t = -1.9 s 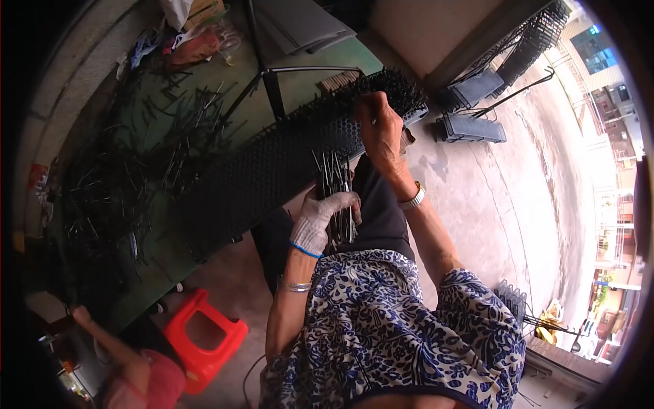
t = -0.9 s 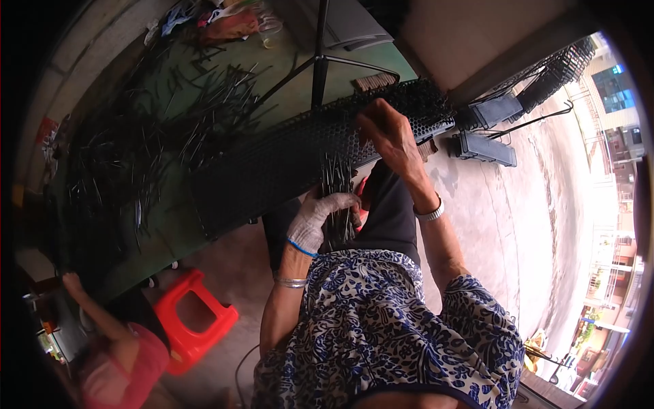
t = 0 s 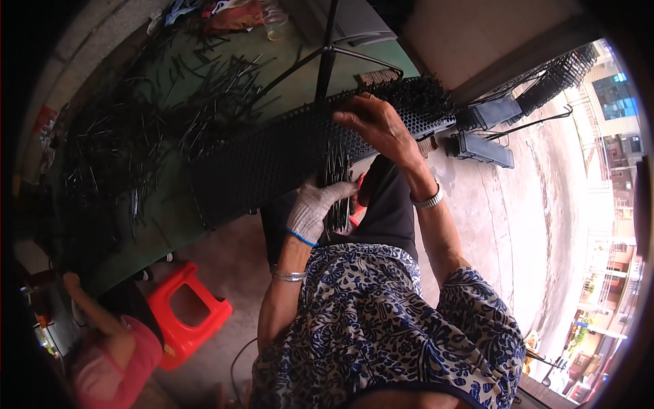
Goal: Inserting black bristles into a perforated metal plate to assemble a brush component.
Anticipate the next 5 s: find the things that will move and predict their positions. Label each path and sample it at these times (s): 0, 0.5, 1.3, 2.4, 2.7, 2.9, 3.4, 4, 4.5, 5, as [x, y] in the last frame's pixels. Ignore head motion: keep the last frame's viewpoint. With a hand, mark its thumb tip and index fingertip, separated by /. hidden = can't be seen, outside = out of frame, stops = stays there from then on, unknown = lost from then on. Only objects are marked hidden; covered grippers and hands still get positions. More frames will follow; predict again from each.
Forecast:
bundle of thin black bristles: [338, 185] [342, 190] [341, 189] [343, 189] [345, 191] [353, 192] [345, 190] [343, 189] [346, 195] [343, 190]
left hand: [352, 186]/[352, 183] [358, 190]/[355, 178] [360, 190]/[357, 187] [360, 187]/[358, 192] [362, 191]/[360, 185] [369, 199]/[367, 186] [361, 185]/[362, 184] [357, 184]/[356, 189] [364, 197]/[358, 180] [356, 184]/[356, 178]
right hand: [337, 120]/[342, 114] [353, 109]/[356, 111] [353, 111]/[357, 100] [354, 106]/[352, 101] [347, 121]/[347, 111] [347, 148]/[343, 142] [370, 96]/[374, 93] [353, 109]/[362, 102] [352, 155]/[348, 149] [374, 99]/[372, 99]

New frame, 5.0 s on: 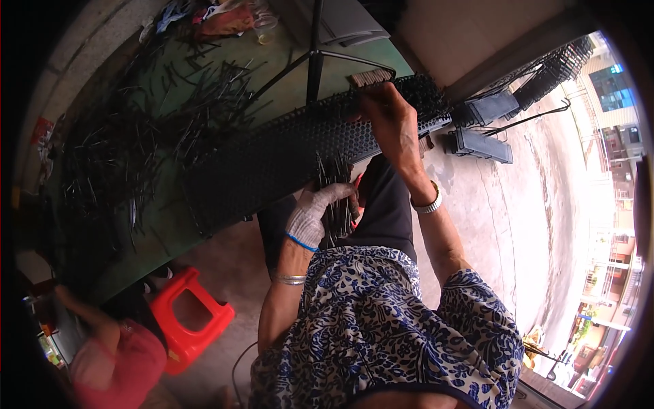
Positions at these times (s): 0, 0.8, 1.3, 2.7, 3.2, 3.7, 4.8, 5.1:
bundle of thin black bristles: [336, 194] [327, 198] [323, 198] [320, 199] [323, 198] [329, 199] [337, 198] [327, 197]
left hand: [349, 188]/[349, 181] [323, 171]/[339, 169] [324, 179]/[331, 173] [328, 180]/[337, 187] [327, 177]/[333, 176] [323, 173]/[338, 171] [350, 189]/[351, 187] [337, 178]/[345, 179]
right hand: [364, 101]/[362, 100] [338, 101]/[343, 99] [326, 105]/[327, 101] [329, 152]/[330, 151] [358, 107]/[359, 106] [347, 107]/[352, 105] [351, 147]/[350, 148] [365, 117]/[363, 119]

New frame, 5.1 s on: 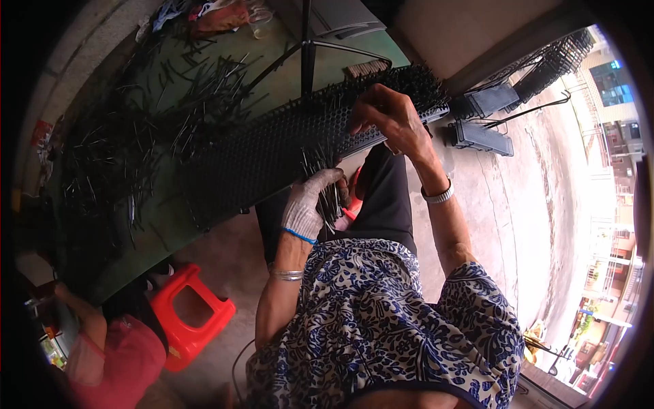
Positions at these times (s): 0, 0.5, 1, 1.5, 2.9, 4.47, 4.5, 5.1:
bundle of thin black bristles: [324, 188] [327, 188] [327, 189] [329, 188] [341, 187] [343, 185] stops
left hand: [334, 169]/[342, 170] [336, 174]/[340, 167] [338, 173]/[340, 165] [339, 173]/[342, 165] [353, 170]/[352, 166] [360, 174]/[357, 170] [361, 174]/[358, 170] [364, 179]/[365, 175]
right hand: [361, 107]/[359, 109] [357, 90]/[356, 88] [349, 94]/[350, 91] [330, 100]/[329, 92] [366, 89]/[369, 86] [373, 99]/[376, 94] [375, 93]/[379, 87] [355, 133]/[353, 126]

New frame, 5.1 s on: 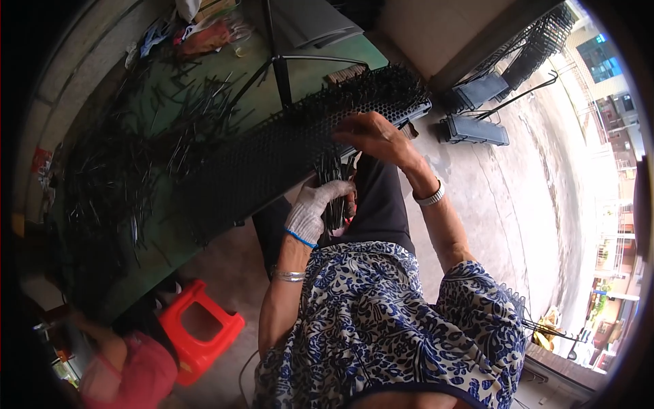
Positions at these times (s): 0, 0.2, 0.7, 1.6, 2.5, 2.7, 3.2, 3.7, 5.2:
bundle of thin black bristles: [334, 190] [339, 190] [332, 193] [339, 186] [345, 182] stops
left hand: [350, 182]/[352, 178] [353, 182]/[353, 179] [338, 169]/[345, 171] [350, 169]/[351, 166] [342, 158]/[351, 152] [343, 160]/[353, 155] [354, 160]/[361, 156] [361, 160]/[366, 164] [359, 162]/[362, 166]
right hand: [337, 139]/[336, 132] [345, 138]/[343, 136] [354, 95]/[357, 94] [352, 154]/[350, 155] [412, 96]/[413, 94] [411, 96]/[412, 93] [410, 97]/[410, 92] [399, 99]/[401, 94] [420, 101]/[423, 100]

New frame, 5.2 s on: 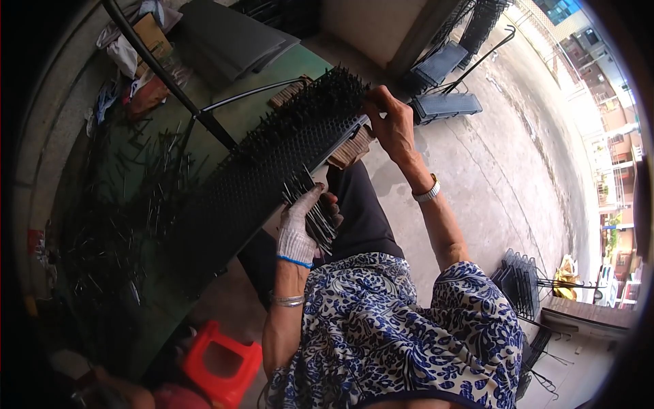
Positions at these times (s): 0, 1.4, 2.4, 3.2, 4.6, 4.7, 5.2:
right hand: [365, 103]/[368, 100] [343, 128]/[344, 118] [364, 112]/[366, 107] [326, 170]/[327, 173] [357, 113]/[356, 111] [357, 102]/[355, 99] [350, 97]/[348, 94]

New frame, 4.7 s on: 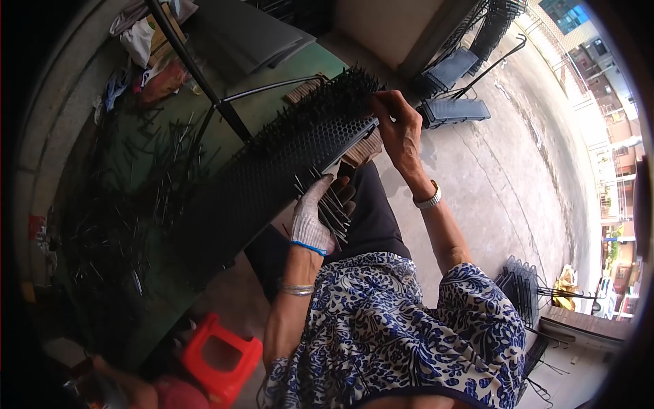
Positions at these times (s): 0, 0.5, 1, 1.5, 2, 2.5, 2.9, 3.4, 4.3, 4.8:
bundle of thin black bristles: [326, 204] [326, 203] [326, 204] [326, 207] [329, 206] [325, 203] [315, 190] [301, 152] [321, 190] [322, 188]
left hand: [326, 178]/[331, 176] [323, 179]/[330, 176] [322, 180]/[328, 178] [322, 180]/[327, 179] [324, 178]/[331, 178] [320, 174]/[327, 176] [302, 158]/[308, 161] [319, 142]/[328, 138] [335, 181]/[341, 182] [336, 180]/[335, 177]
right hand: [374, 102]/[372, 99] [367, 96]/[365, 93] [366, 99]/[365, 94] [359, 100]/[355, 96] [352, 105]/[351, 98] [354, 105]/[354, 98] [372, 123]/[367, 102] [357, 136]/[330, 124] [341, 166]/[339, 168] [351, 156]/[348, 159]

